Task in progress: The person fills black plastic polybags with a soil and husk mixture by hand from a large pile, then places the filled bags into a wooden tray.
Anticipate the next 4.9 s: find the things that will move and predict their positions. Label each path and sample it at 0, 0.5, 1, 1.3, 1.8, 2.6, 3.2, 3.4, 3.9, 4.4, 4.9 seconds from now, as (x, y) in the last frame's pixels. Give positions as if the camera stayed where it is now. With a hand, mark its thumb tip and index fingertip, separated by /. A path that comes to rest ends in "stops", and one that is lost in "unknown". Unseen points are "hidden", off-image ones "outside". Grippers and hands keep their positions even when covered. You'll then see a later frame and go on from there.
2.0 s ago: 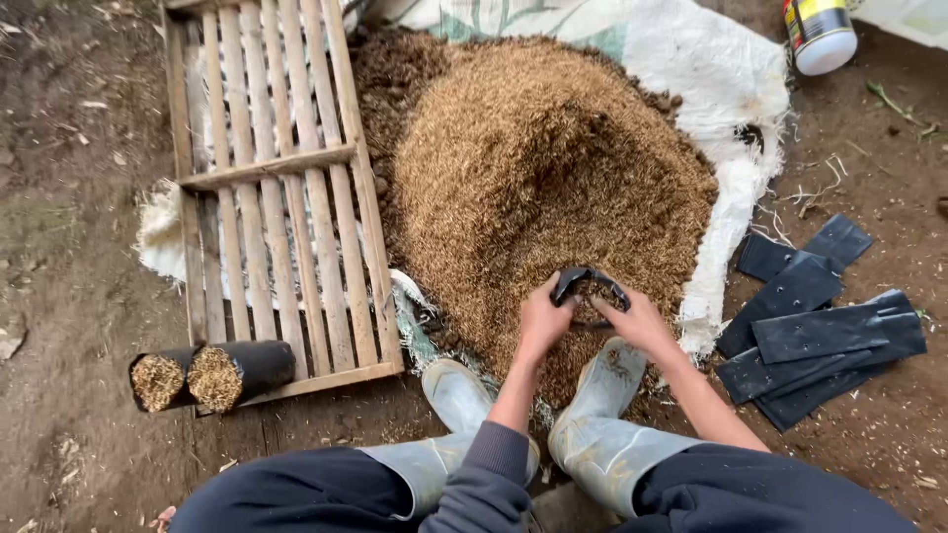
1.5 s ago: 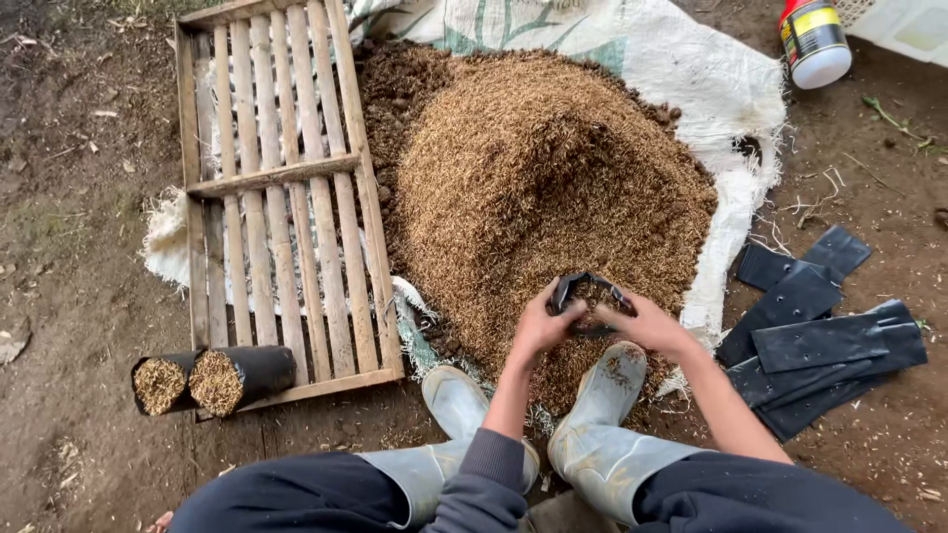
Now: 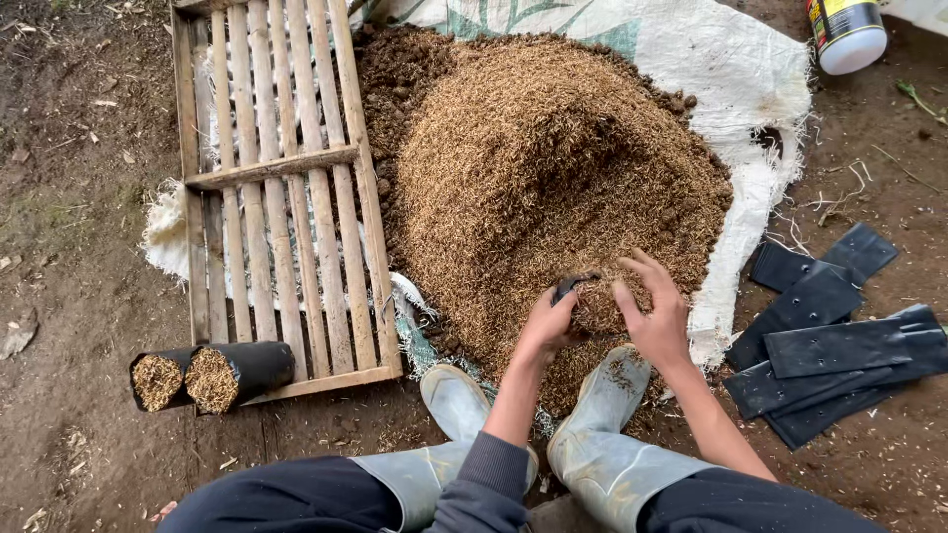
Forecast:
left hand: (584, 292)/(563, 292) (593, 308)/(565, 281) (590, 315)/(562, 280) (587, 297)/(571, 271) (594, 307)/(570, 271) (594, 287)/(570, 286) (607, 293)/(569, 279) (603, 301)/(578, 280) (591, 294)/(566, 284) (601, 298)/(573, 277) (592, 350)/(570, 270)
right hand: (616, 282)/(619, 262) (607, 317)/(612, 269) (598, 300)/(610, 285) (595, 304)/(611, 287) (604, 304)/(622, 294) (667, 263)/(653, 266) (602, 304)/(635, 289) (610, 304)/(624, 279) (630, 281)/(623, 282) (616, 295)/(622, 279) (593, 338)/(611, 276)

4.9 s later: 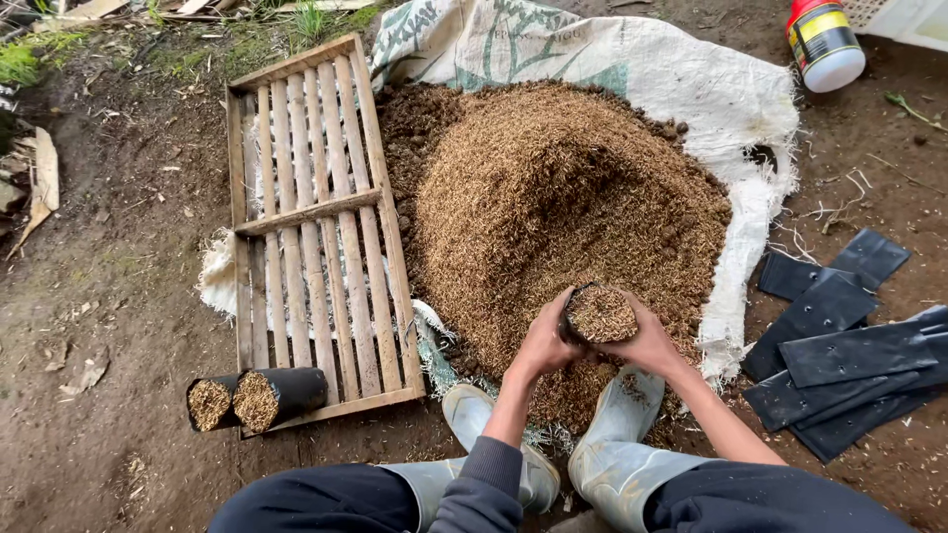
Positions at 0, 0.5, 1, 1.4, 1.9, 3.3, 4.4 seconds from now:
black plastic polybag: (598, 317) (581, 310) (509, 288) (553, 322) (558, 323) (548, 344) (324, 377)
left hand: (597, 361)/(573, 288) (602, 347)/(543, 276) (513, 337)/(478, 230) (566, 359)/(537, 285) (569, 344)/(535, 319) (567, 372)/(525, 315) (357, 364)/(309, 406)
right hand: (602, 352)/(616, 292) (574, 343)/(598, 290) (555, 302)/(528, 232) (552, 321)/(575, 299) (551, 339)/(588, 316) (585, 321)/(574, 317) (595, 322)/(573, 327)

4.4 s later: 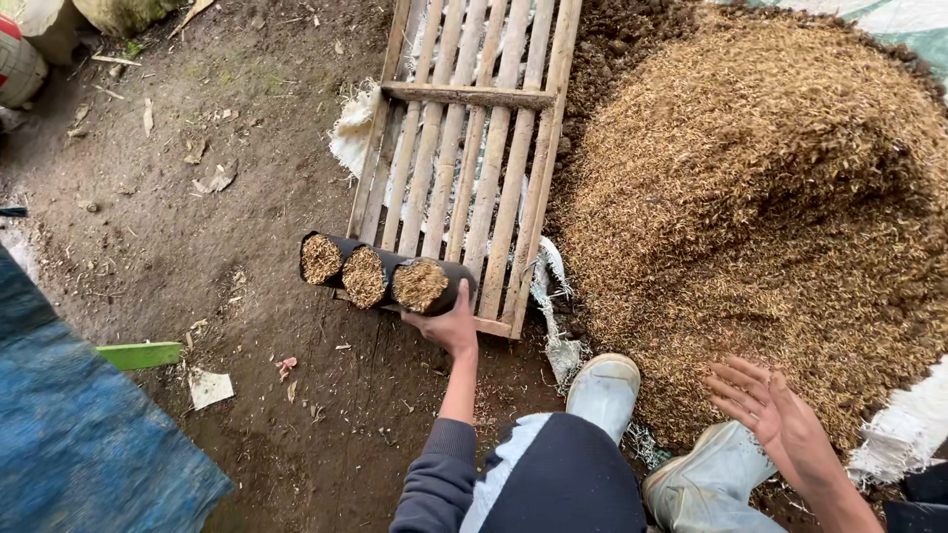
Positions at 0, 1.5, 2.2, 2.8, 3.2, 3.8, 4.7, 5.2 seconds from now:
black plastic polybag: hidden outside (797, 304) (754, 299) (757, 309) (762, 321) (741, 365) (746, 362)
left hand: (462, 282)/(403, 302) (628, 346)/(630, 330) (788, 305)/(747, 309) (718, 317)/(712, 316) (708, 314)/(706, 313) (719, 331)/(730, 315) (705, 327)/(712, 330) (714, 363)/(717, 337)
right hand: (772, 372)/(728, 357) outside (866, 314)/outside (792, 330)/(796, 316) (765, 348)/(744, 333) (738, 349)/(730, 346) (768, 360)/(748, 347) (791, 354)/(756, 340)

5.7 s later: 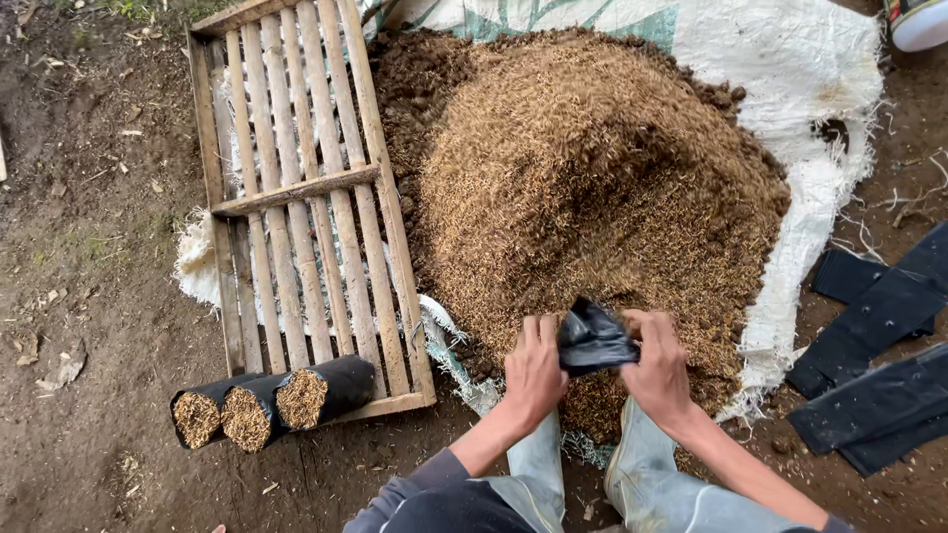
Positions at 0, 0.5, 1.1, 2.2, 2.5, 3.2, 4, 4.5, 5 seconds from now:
black plastic polybag: (595, 339) (584, 358) (549, 324) (580, 339) (581, 326) (593, 321) (608, 337) (601, 355) (583, 340)
left hand: (540, 362)/(547, 329) (549, 365)/(557, 325) (518, 337)/(511, 320) (536, 328)/(538, 327) (546, 328)/(545, 329) (569, 330)/(559, 344) (567, 339)/(565, 333) (568, 347)/(564, 336) (562, 322)/(565, 324)
right hand: (630, 347)/(627, 318) (600, 362)/(597, 312) (545, 194)/(565, 152) (618, 331)/(597, 311) (614, 304)/(610, 271) (629, 301)/(619, 292) (639, 348)/(629, 321) (636, 290)/(639, 274) (616, 336)/(605, 302)

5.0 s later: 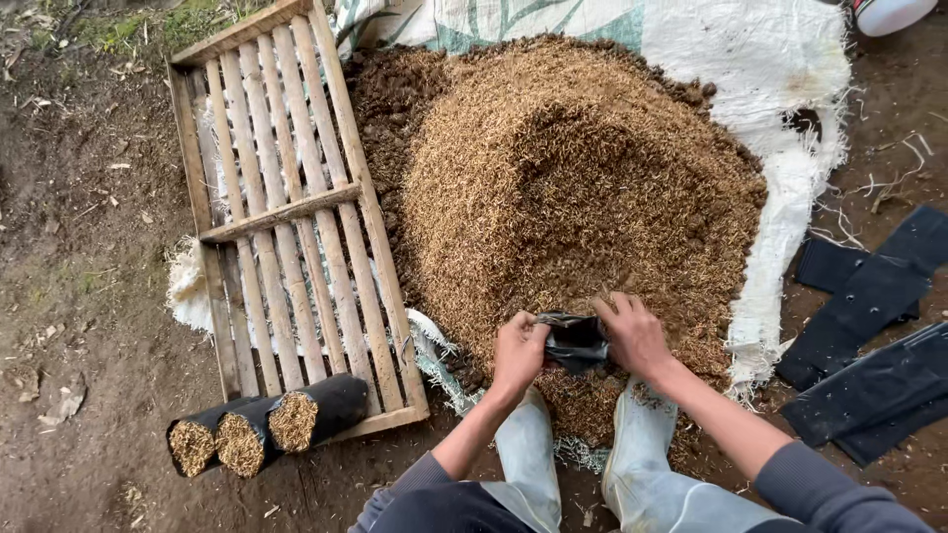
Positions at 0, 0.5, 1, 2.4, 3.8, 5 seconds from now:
black plastic polybag: (573, 341) (584, 320) (592, 325) (594, 313) (593, 321) (636, 315)
left hand: (547, 324)/(551, 327) (569, 331)/(571, 346) (569, 336)/(562, 352) (560, 325)/(564, 334) (579, 338)/(572, 348) (640, 347)/(614, 336)
right hand: (610, 334)/(596, 300) (606, 323)/(597, 324) (608, 336)/(622, 298) (593, 352)/(595, 342) (667, 319)/(658, 315) (641, 341)/(630, 336)

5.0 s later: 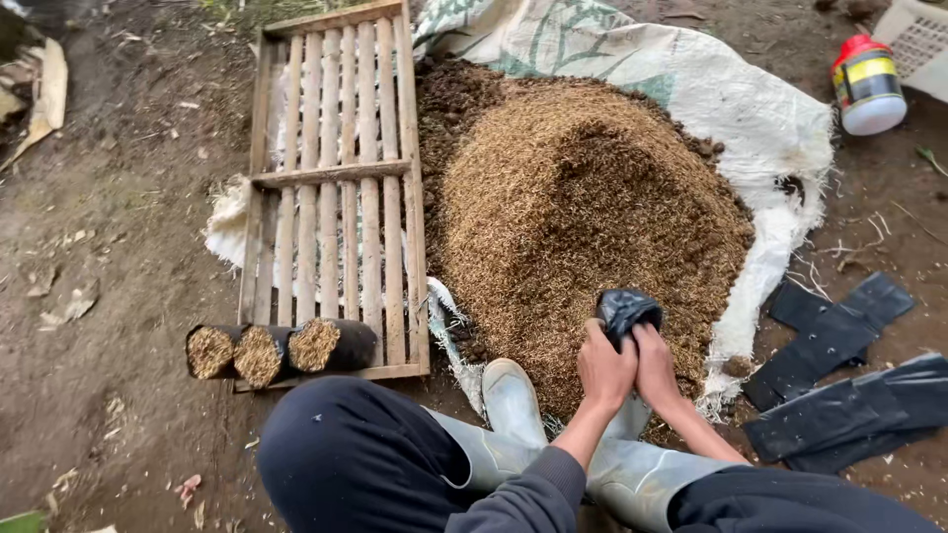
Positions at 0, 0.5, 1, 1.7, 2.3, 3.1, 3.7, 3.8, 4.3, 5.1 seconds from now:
black plastic polybag: (628, 314) (619, 309) (612, 311) (615, 315) (617, 310) (609, 319) (604, 311) (611, 312) (620, 315) (611, 322)
left hand: (629, 337)/(607, 326) (605, 338)/(606, 334) (611, 334)/(599, 343) (600, 345)/(601, 353) (594, 313)/(589, 312) (596, 302)/(579, 306) (595, 295)/(581, 302) (595, 296)/(581, 302) (596, 313)/(587, 316) (595, 343)/(587, 346)
right hand: (627, 341)/(618, 335) (626, 333)/(628, 345) (624, 336)/(617, 326) (617, 336)/(617, 345) (644, 317)/(651, 311) (631, 344)/(635, 323) (643, 299)/(632, 293) (636, 313)/(642, 297) (645, 316)/(655, 302) (611, 354)/(601, 345)

